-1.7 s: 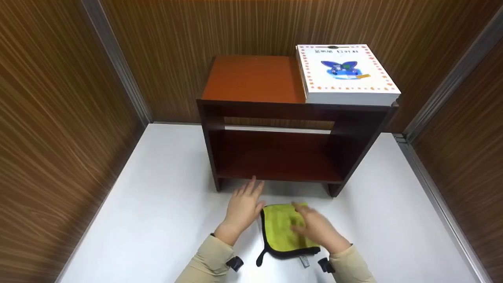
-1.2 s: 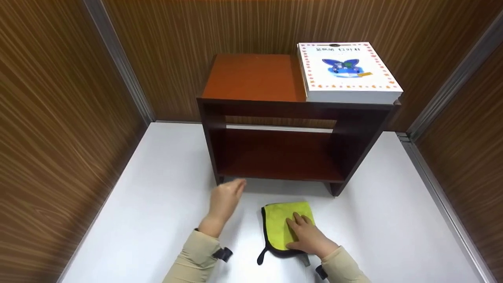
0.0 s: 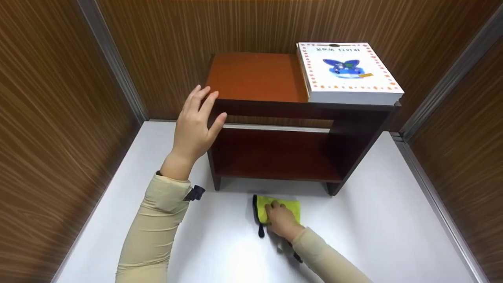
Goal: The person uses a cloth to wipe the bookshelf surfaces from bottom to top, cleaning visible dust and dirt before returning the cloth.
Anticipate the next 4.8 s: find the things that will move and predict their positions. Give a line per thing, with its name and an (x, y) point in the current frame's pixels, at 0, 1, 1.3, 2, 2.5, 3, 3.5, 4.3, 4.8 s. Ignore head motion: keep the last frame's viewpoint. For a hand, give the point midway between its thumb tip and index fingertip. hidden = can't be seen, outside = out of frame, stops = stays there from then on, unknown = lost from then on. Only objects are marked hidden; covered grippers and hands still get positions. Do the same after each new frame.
yellow-green cloth with black trim: (277, 212) (235, 193) (230, 193) (231, 191) (232, 194) (232, 194) stops
right hand: (272, 215) (227, 185) (224, 183) (231, 177) (229, 186) (229, 185) (232, 181) (230, 184) (230, 176)

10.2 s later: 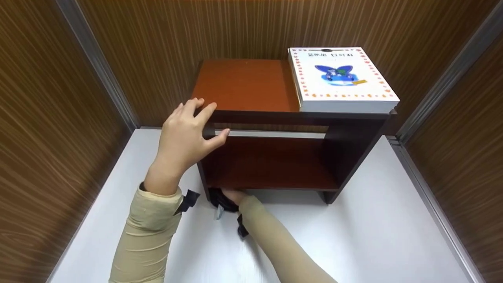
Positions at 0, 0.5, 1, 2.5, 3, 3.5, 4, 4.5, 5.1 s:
yellow-green cloth with black trim: (222, 199) (221, 205) (222, 204) (223, 208) (218, 204) (220, 203) (222, 212) (220, 210) (221, 203)
right hand: (225, 178) (221, 186) (219, 189) (217, 197) (217, 190) (222, 187) (219, 199) (217, 197) (221, 186)

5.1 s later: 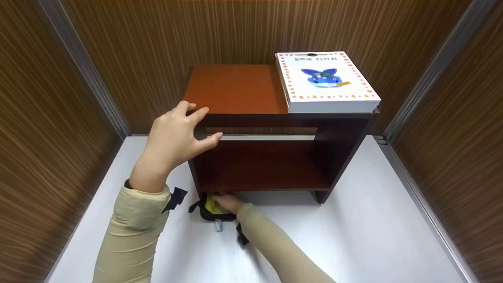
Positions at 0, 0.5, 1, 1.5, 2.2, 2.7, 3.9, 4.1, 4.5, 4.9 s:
right hand: (215, 190) (216, 185) (215, 192) (210, 206) (215, 193) unknown

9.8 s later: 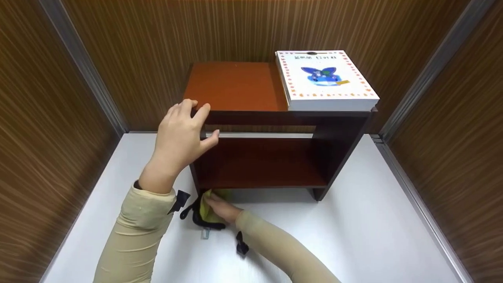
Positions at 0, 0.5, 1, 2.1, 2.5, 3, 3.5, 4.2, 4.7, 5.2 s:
right hand: (209, 191) (211, 187) (212, 181) (204, 199) (208, 196) (213, 191) (211, 185) (209, 187) unknown

